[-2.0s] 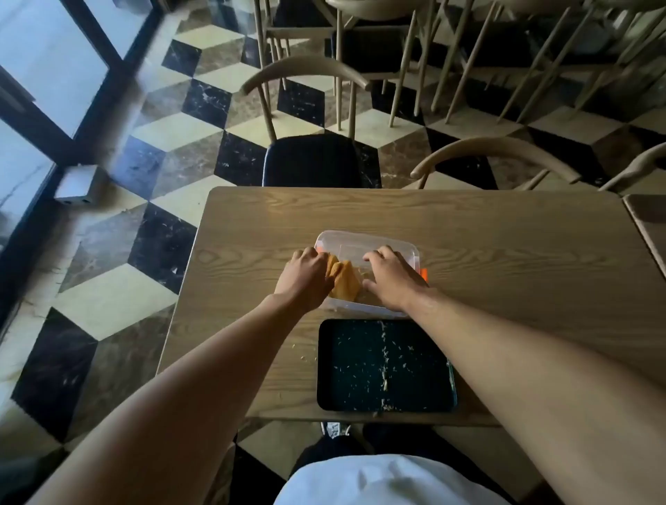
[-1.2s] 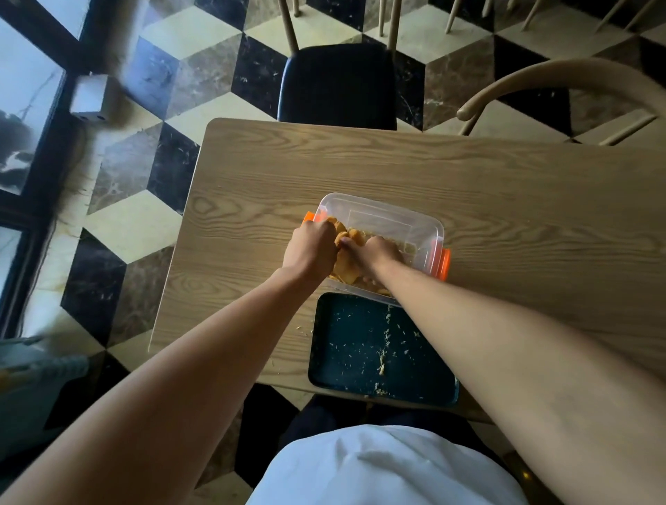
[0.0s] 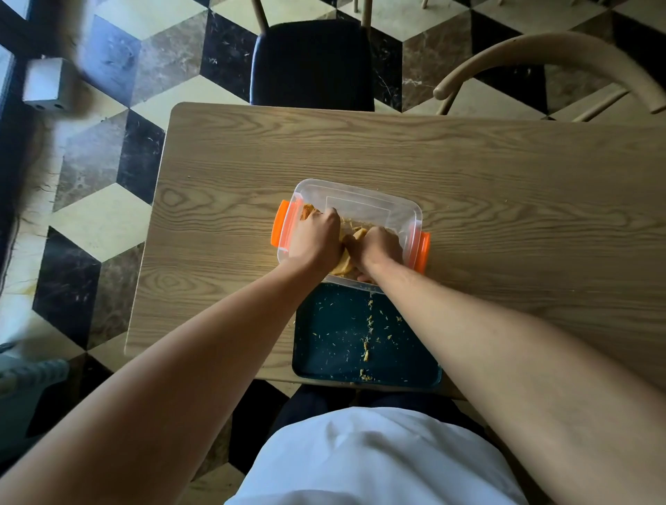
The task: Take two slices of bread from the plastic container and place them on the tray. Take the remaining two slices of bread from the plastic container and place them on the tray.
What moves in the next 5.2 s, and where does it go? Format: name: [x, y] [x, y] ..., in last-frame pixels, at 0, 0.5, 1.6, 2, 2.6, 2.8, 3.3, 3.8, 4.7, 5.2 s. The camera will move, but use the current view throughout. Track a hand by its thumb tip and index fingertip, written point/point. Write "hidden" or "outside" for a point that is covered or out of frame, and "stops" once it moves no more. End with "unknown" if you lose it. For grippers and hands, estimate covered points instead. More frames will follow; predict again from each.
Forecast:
slice of bread: [351, 255] [352, 250] [410, 353] [402, 319] [395, 325] stops
slice of bread: [339, 260] [340, 257] [314, 350] [337, 317] stops
slice of bread: hidden hidden [318, 245] [318, 245] [318, 245] [318, 245] [318, 227] [345, 249] [389, 273] [400, 353]
slice of bread: hidden hidden [303, 230] [303, 230] [303, 230] [304, 226] [307, 217] [308, 238] [309, 293] [330, 370]
left hand: [330, 235]/[327, 229] [325, 239]/[328, 241] [306, 353]/[303, 337] [332, 320]/[325, 314] [318, 277]/[320, 270] [313, 234]/[321, 224] [310, 235]/[323, 223] [324, 238]/[314, 215] [299, 292]/[296, 281] [324, 361]/[322, 350]
right hand: [344, 236]/[355, 251] [360, 241]/[358, 248] [419, 351]/[422, 339] [409, 320]/[415, 309] [376, 303]/[374, 306] [337, 258]/[336, 266] [306, 224]/[322, 251] [338, 238]/[348, 252] [402, 287]/[403, 282] [406, 354]/[405, 348]

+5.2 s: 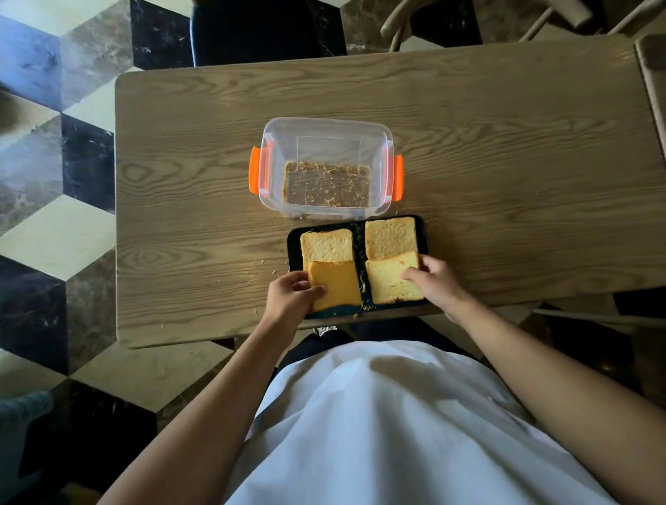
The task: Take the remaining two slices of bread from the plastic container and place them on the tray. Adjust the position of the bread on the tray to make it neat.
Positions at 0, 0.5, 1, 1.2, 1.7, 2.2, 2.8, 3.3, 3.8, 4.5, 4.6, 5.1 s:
slice of bread: [334, 285] [331, 284] [335, 275] [335, 275] [335, 275] [335, 275] [335, 275] [319, 281] [324, 292] stops
left hand: [325, 293]/[321, 284] [311, 273]/[297, 264] [322, 278]/[328, 249] [326, 283]/[332, 246] [328, 278]/[322, 252] [320, 272]/[313, 248] [308, 278]/[299, 247] [307, 292]/[298, 276] [311, 294]/[305, 289] [328, 314]/[326, 293] [324, 315]/[321, 292] [322, 311]/[319, 284]
right hand: [401, 273]/[399, 269] [395, 258]/[401, 252] [340, 250]/[343, 239] [339, 253]/[340, 241] [332, 260]/[334, 241] [325, 260]/[329, 239] [338, 259]/[343, 240] [341, 279]/[347, 266] [342, 286]/[347, 274] [340, 288]/[343, 272] stops

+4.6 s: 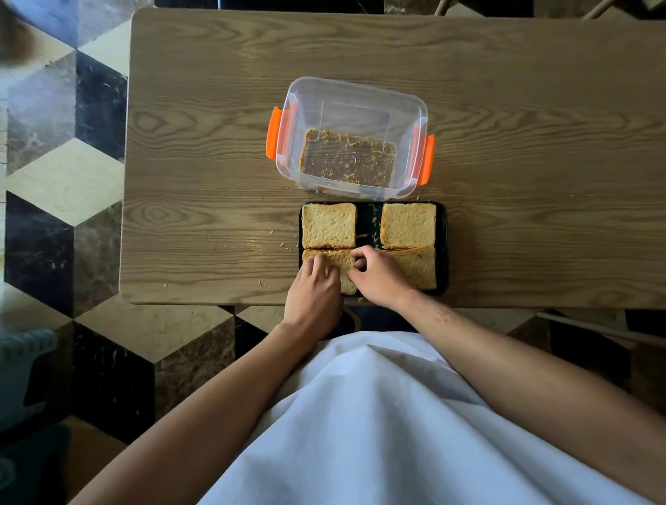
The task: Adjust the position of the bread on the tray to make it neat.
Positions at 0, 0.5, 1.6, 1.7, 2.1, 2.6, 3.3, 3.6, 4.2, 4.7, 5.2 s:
slice of bread: [414, 269] [414, 269] [414, 269] [414, 269] [414, 269] [414, 272] [411, 272] [409, 272] [400, 273] stops
left hand: [330, 296]/[329, 271] [329, 290]/[328, 263] [395, 239]/[392, 247] [398, 239]/[396, 246] [394, 239]/[396, 232] [387, 275]/[387, 260] [392, 275]/[390, 259] [397, 273]/[395, 257] [395, 259]/[411, 254] [381, 256]/[384, 230] [345, 273]/[353, 240]
right hand: [348, 267]/[353, 252] [349, 267]/[353, 252] [431, 252]/[437, 237] [434, 250]/[441, 236] [438, 251]/[445, 236] [441, 271]/[441, 256] [429, 282]/[435, 255] [429, 282]/[435, 256] [433, 275]/[430, 243] [427, 266]/[413, 229] [402, 267]/[389, 235]

